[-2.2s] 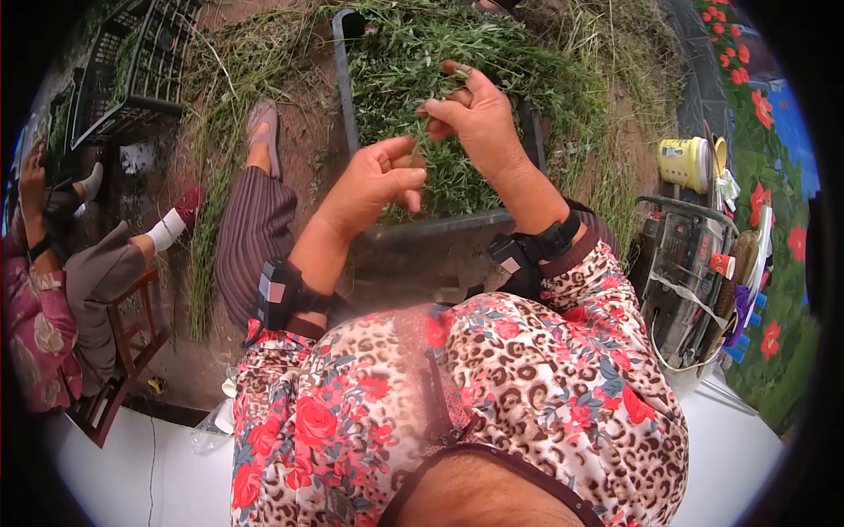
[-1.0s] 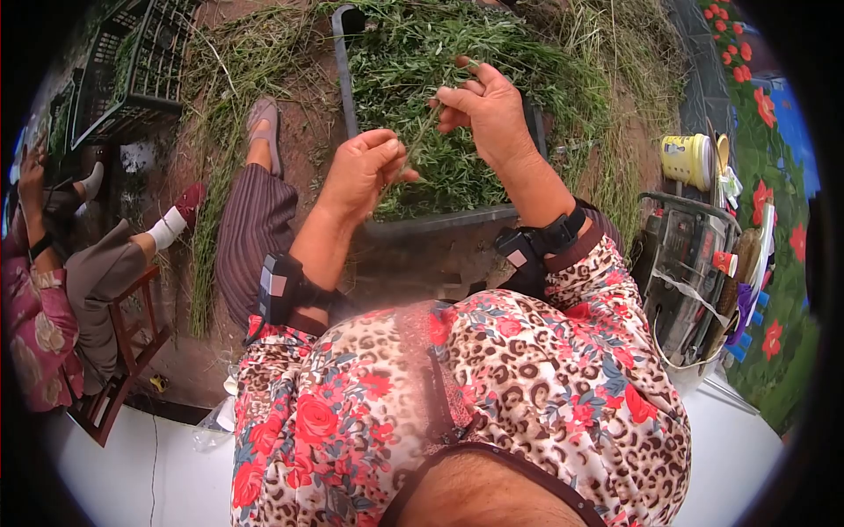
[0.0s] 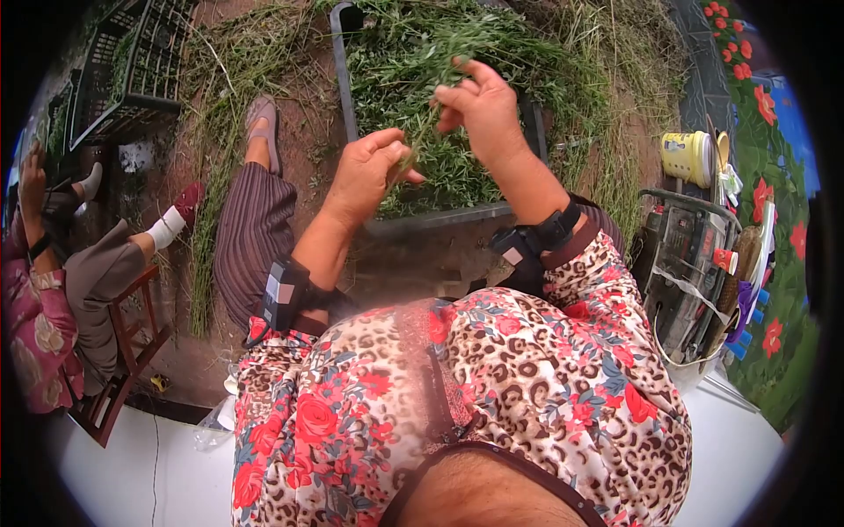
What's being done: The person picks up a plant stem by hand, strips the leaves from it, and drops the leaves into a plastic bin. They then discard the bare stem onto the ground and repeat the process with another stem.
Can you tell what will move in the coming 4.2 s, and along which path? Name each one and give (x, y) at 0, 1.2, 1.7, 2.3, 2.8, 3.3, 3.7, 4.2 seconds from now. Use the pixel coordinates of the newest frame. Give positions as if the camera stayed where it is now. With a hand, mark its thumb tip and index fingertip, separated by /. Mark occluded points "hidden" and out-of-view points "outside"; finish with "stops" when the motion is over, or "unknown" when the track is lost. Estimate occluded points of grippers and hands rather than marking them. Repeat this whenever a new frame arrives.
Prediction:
leafy green plant stem: (427, 116) (389, 127) (380, 132) (384, 126) (387, 133) (390, 132) (402, 120) (406, 121)
left hand: (401, 145)/(408, 136) (392, 132)/(404, 130) (362, 118)/(370, 124) (385, 126)/(391, 133) (382, 132)/(390, 132) (383, 136)/(389, 136) (382, 134)/(383, 125) (379, 130)/(355, 103)
right hand: (439, 90)/(451, 64) (415, 152)/(392, 97) (404, 160)/(396, 119) (410, 152)/(403, 98) (412, 154)/(406, 100) (405, 147)/(406, 102) (421, 134)/(422, 86) (425, 133)/(425, 88)

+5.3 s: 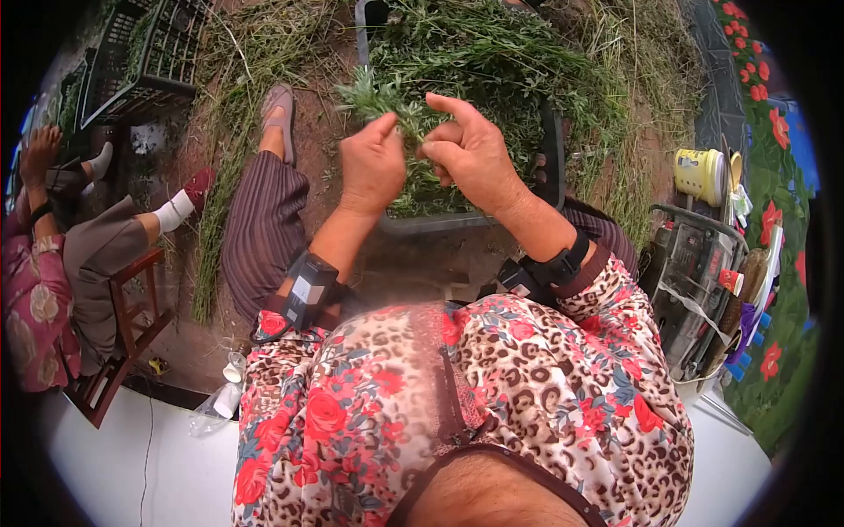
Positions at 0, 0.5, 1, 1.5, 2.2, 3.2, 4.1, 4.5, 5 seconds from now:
leafy green plant stem: (410, 132) (430, 120) (434, 126) (427, 136) (422, 141) (421, 128) (405, 135) (440, 119) (442, 120)
left hand: (388, 126)/(390, 121) (427, 142)/(422, 134) (398, 129)/(385, 91) (414, 131)/(410, 141) (417, 144)/(421, 141) (422, 148)/(438, 139) (414, 147)/(418, 160) (427, 160)/(430, 154) (438, 171)/(444, 172)
right hand: (430, 149)/(431, 103) (451, 131)/(448, 97) (452, 126)/(438, 106) (442, 136)/(431, 111) (440, 144)/(426, 121) (441, 140)/(442, 97) (438, 144)/(436, 101) (449, 123)/(446, 96) (454, 120)/(454, 89)

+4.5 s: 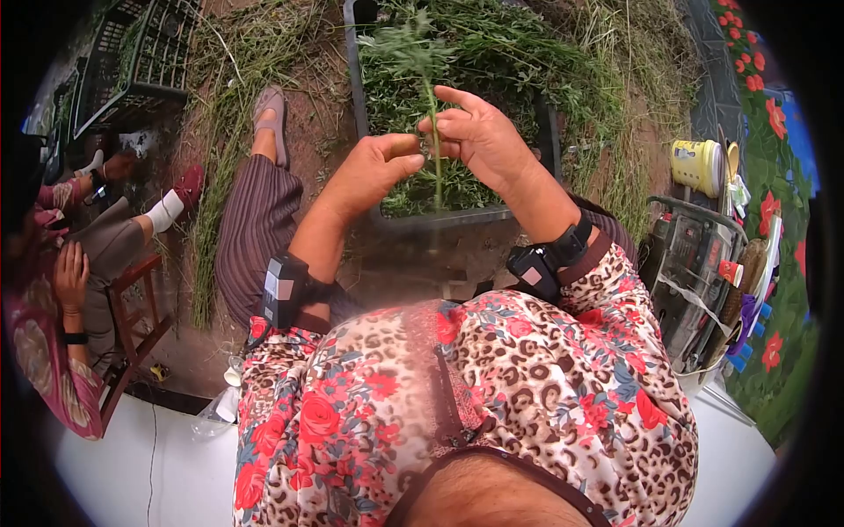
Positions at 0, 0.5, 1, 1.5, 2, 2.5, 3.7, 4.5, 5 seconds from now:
leafy green plant stem: (433, 116) (435, 117) (432, 113) (438, 117) (435, 109) (444, 111) (444, 113) (420, 125) (412, 135)
left hand: (420, 158)/(424, 152) (432, 169)/(438, 170) (426, 163)/(435, 167) (433, 174)/(437, 178) (428, 173)/(433, 178) (437, 186)/(438, 187) (451, 188)/(448, 196) (417, 133)/(422, 130) (398, 133)/(402, 134)
right hand: (442, 120)/(438, 93) (446, 116)/(446, 85) (459, 102)/(467, 67) (450, 109)/(458, 63) (493, 78)/(493, 46) (461, 104)/(466, 57) (449, 102)/(437, 104) (433, 144)/(435, 107) (426, 150)/(426, 113)

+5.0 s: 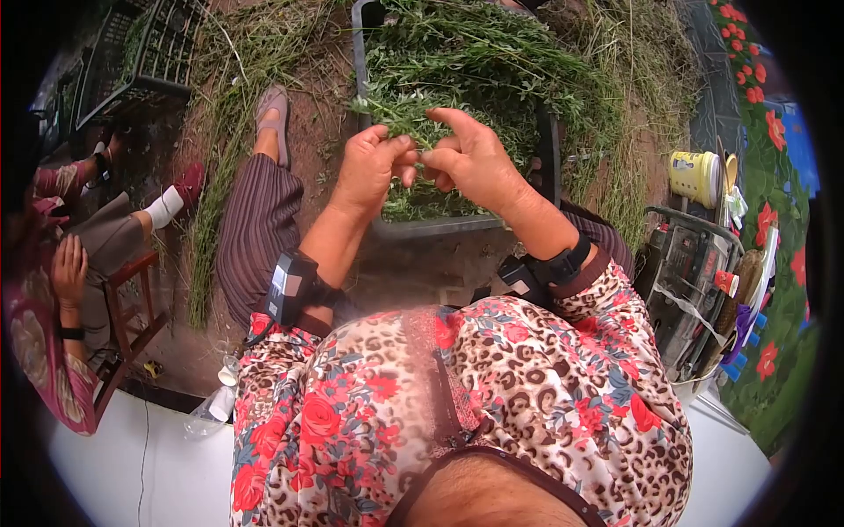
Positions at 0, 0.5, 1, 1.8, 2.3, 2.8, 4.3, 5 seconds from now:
leafy green plant stem: (417, 141) (420, 140) (416, 141) (444, 123) (429, 135) (420, 142) stops
left hand: (404, 138)/(407, 139) (408, 140)/(411, 137) (402, 140)/(404, 138) (408, 143)/(408, 135) (416, 139)/(426, 129) (404, 140)/(406, 142) (429, 159)/(431, 175) (419, 153)/(424, 167)
right hand: (431, 155)/(432, 119) (436, 151)/(439, 112) (440, 155)/(441, 113) (459, 135)/(457, 104) (447, 144)/(448, 108) (444, 155)/(438, 107) (438, 144)/(441, 101) (475, 120)/(466, 82)

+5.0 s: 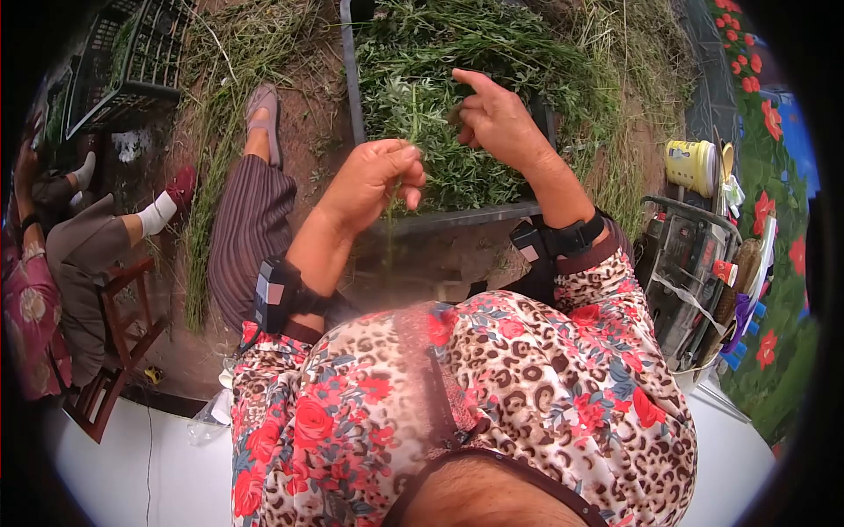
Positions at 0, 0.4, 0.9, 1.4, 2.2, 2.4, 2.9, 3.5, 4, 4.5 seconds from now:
right hand: (468, 112)/(457, 74) (438, 129)/(431, 85) (464, 99)/(461, 68) (435, 129)/(414, 88) (431, 137)/(418, 82) (432, 134)/(419, 81) (434, 130)/(420, 82) (447, 117)/(430, 76) (443, 126)/(428, 79) (449, 135)/(432, 107)

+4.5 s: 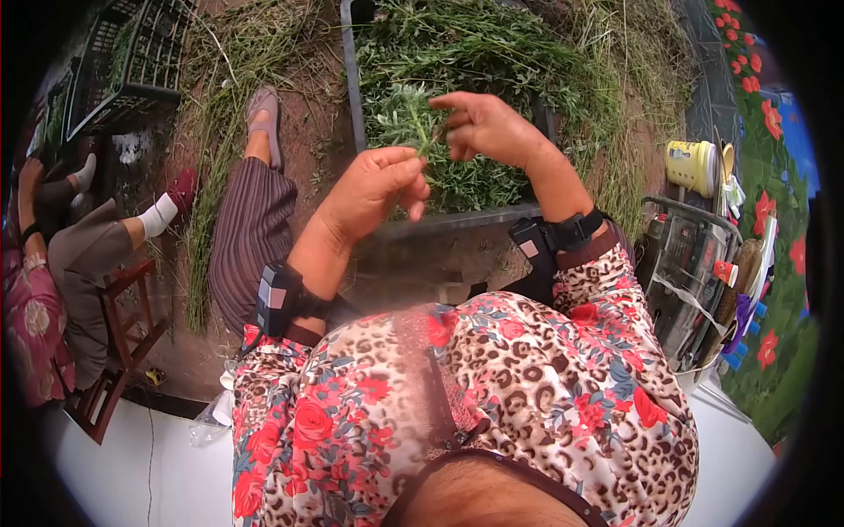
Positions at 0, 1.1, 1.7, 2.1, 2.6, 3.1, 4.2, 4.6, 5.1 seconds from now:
left hand: (414, 161)/(425, 168) (404, 169)/(425, 177) (408, 158)/(420, 168) (400, 152)/(417, 159) (404, 154)/(422, 166) (409, 156)/(418, 167) (406, 156)/(420, 151) (421, 161)/(430, 157) (420, 166)/(426, 173)
right hand: (450, 137)/(433, 108) (435, 143)/(399, 135) (434, 131)/(423, 132) (439, 132)/(422, 119) (429, 149)/(407, 144) (452, 121)/(444, 111) (444, 124)/(432, 123) (435, 141)/(429, 143) (419, 135)/(411, 143)

